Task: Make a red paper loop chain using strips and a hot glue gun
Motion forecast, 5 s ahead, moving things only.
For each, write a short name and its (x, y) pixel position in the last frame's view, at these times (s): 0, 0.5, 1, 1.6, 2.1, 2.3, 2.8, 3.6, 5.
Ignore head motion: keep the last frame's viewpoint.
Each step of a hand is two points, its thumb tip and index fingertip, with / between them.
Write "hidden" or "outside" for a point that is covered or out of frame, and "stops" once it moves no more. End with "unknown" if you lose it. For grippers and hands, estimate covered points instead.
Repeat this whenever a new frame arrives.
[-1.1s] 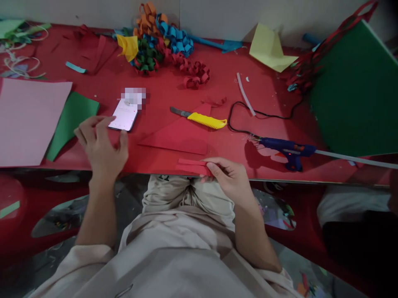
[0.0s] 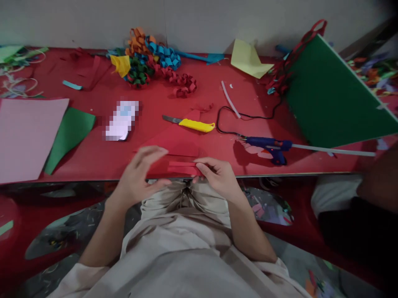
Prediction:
red paper strip: (183, 164) (198, 156) (201, 156) (200, 158) (196, 155) (194, 157) (197, 161) (200, 158) (212, 150)
left hand: (164, 175)/(164, 150) (196, 159)/(198, 159) (198, 154)/(191, 145) (200, 154)/(197, 154) (195, 157)/(193, 151) (197, 157)/(194, 157) (187, 158)/(193, 154) (197, 159)/(196, 157) (202, 155)/(208, 150)
right hand: (196, 164)/(190, 165) (211, 162)/(205, 157) (209, 157)/(206, 151) (207, 156)/(202, 154) (202, 158)/(197, 149) (201, 158)/(196, 152) (209, 159)/(203, 162) (211, 157)/(207, 163) (260, 158)/(258, 155)

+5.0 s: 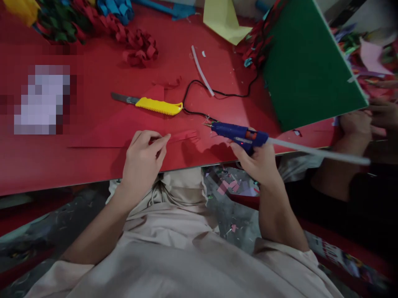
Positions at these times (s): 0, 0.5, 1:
red paper strip: (177, 137) (170, 138) (168, 139)
blue hot glue gun: (241, 135) (193, 151) (187, 150)
left hand: (164, 144)/(173, 137) (160, 144)/(166, 135) (159, 145)/(165, 136)
right hand: (230, 142)/(230, 139) (195, 160)/(203, 160) (190, 160)/(197, 155)

